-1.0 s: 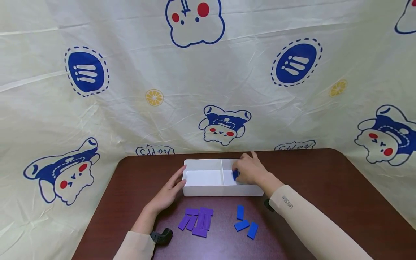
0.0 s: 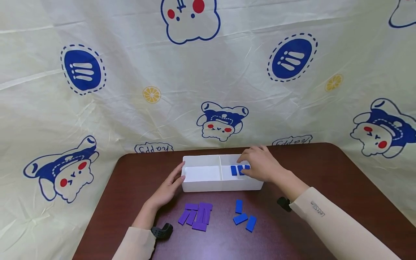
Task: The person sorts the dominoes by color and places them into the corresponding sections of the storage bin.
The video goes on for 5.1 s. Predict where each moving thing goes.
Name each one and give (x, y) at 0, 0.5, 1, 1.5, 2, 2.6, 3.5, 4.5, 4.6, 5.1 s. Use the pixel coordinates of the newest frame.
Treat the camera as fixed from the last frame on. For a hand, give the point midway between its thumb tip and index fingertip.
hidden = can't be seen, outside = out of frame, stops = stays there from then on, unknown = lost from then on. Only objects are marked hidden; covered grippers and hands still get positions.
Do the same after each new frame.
blue domino: (239, 207) (239, 207) (239, 207) (239, 207) (238, 205) (238, 205) (236, 201) (234, 191) (233, 190) (234, 185)
right hand: (246, 166) (247, 175) (246, 188) (244, 201) (243, 206) (242, 206) (240, 199) (237, 190) (238, 190) (238, 185)

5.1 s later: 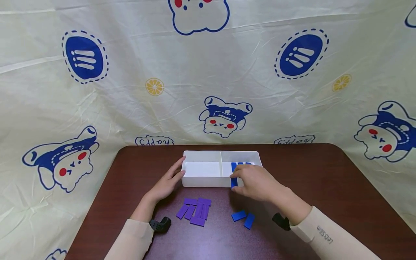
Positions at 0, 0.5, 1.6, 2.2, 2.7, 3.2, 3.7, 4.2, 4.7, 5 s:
blue domino: (234, 183) (232, 173) (230, 166) (228, 166) stops
right hand: (239, 183) (236, 173) (234, 166) (232, 168) (231, 169) (231, 169) (231, 168) (231, 167) (233, 164) (236, 162)

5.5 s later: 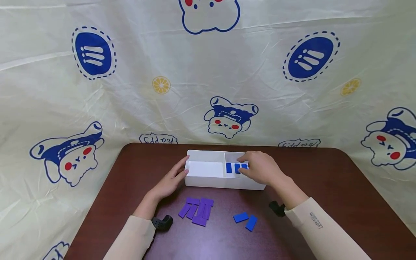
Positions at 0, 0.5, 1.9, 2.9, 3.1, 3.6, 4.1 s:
blue domino: (241, 217) (241, 217) (240, 216) (238, 211) (239, 207) (240, 195) (238, 180)
right hand: (245, 165) (248, 176) (244, 218) (243, 211) (244, 206) (244, 195) (243, 182)

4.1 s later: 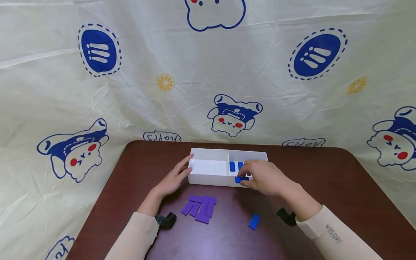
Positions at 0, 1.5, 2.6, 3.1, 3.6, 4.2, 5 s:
blue domino: (241, 179) (236, 170) stops
right hand: (246, 180) (242, 172) (241, 173) (241, 173) (242, 172) (244, 169) (251, 167)

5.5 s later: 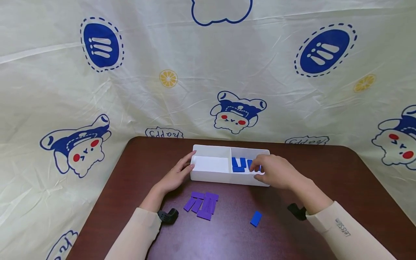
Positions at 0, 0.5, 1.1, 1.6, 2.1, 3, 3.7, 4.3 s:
blue domino: (256, 218) (256, 218) (256, 218) (251, 214) (250, 196) (244, 165) (240, 169) (238, 170)
right hand: (259, 174) (261, 194) (260, 214) (258, 214) (257, 196) (252, 166) (249, 171) (248, 172)

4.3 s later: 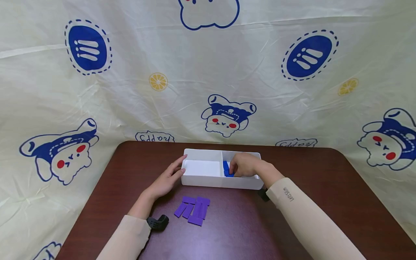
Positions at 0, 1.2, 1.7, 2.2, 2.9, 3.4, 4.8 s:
right hand: (239, 175) (238, 170) (237, 170) (237, 171) (252, 163) (262, 164) unknown

